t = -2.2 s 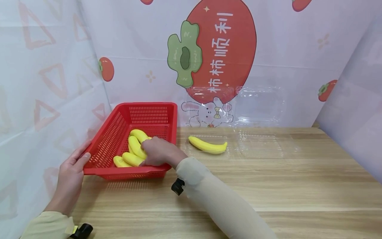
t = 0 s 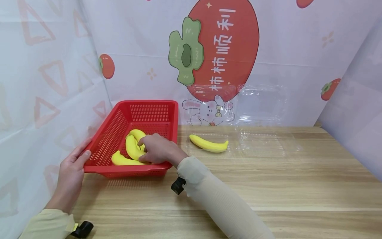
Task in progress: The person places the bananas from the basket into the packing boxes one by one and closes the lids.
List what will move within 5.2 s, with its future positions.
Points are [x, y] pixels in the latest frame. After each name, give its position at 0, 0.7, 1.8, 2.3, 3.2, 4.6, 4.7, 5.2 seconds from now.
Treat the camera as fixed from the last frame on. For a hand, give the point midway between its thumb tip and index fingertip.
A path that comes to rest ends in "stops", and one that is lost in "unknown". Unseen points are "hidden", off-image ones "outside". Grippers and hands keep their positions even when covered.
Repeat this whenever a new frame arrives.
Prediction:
pair of yellow bananas: [135, 143] [133, 145] [134, 144] [135, 141] [138, 131] [130, 139] stops
right hand: [136, 155] [135, 151] [138, 140] [142, 133] [151, 124] [155, 126] stops

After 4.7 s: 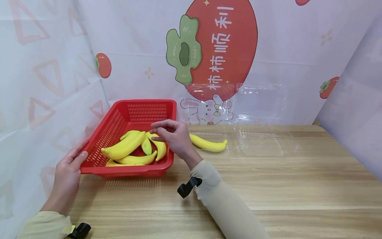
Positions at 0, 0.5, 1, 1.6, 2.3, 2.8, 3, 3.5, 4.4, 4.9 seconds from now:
long yellow banana: [135, 160] [135, 160] [135, 160] [135, 160] [130, 160] [130, 160] [130, 159] [131, 159] [128, 152] [125, 136]
right hand: [153, 126] [152, 126] [146, 129] [136, 144] [136, 163] [141, 167] [143, 167] [143, 166] [131, 156] [131, 138]

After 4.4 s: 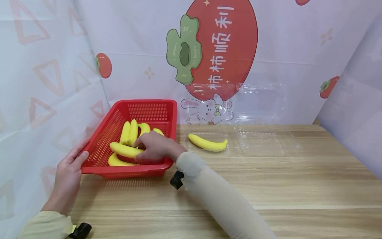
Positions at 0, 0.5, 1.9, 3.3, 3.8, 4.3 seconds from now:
long yellow banana: [130, 152] [128, 135] [141, 131] [146, 132] [148, 132] [157, 129]
right hand: [132, 156] [132, 138] [150, 131] [153, 132] [156, 131] [168, 128]

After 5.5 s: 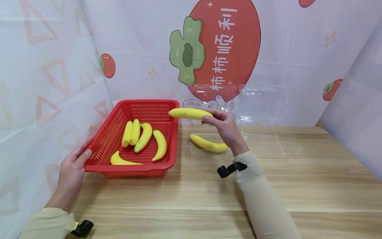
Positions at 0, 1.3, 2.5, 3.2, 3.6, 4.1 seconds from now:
long yellow banana: [190, 114] [209, 110] [207, 128] [208, 134] stops
right hand: [202, 114] [221, 111] [212, 128] [213, 136] [213, 138] [212, 130]

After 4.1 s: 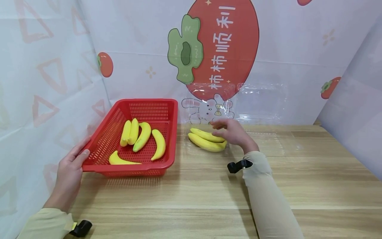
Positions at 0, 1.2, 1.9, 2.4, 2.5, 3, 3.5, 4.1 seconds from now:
right hand: [211, 129] [211, 120] [208, 121] [204, 120] [202, 120] [191, 119] [182, 118] [162, 127]

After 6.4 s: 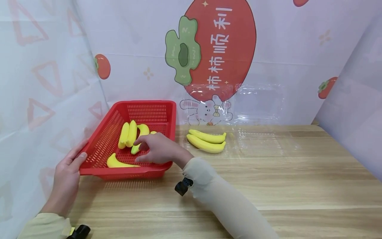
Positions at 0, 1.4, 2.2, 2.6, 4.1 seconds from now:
right hand: [134, 155] [133, 171] [126, 173] [125, 172] [126, 157]

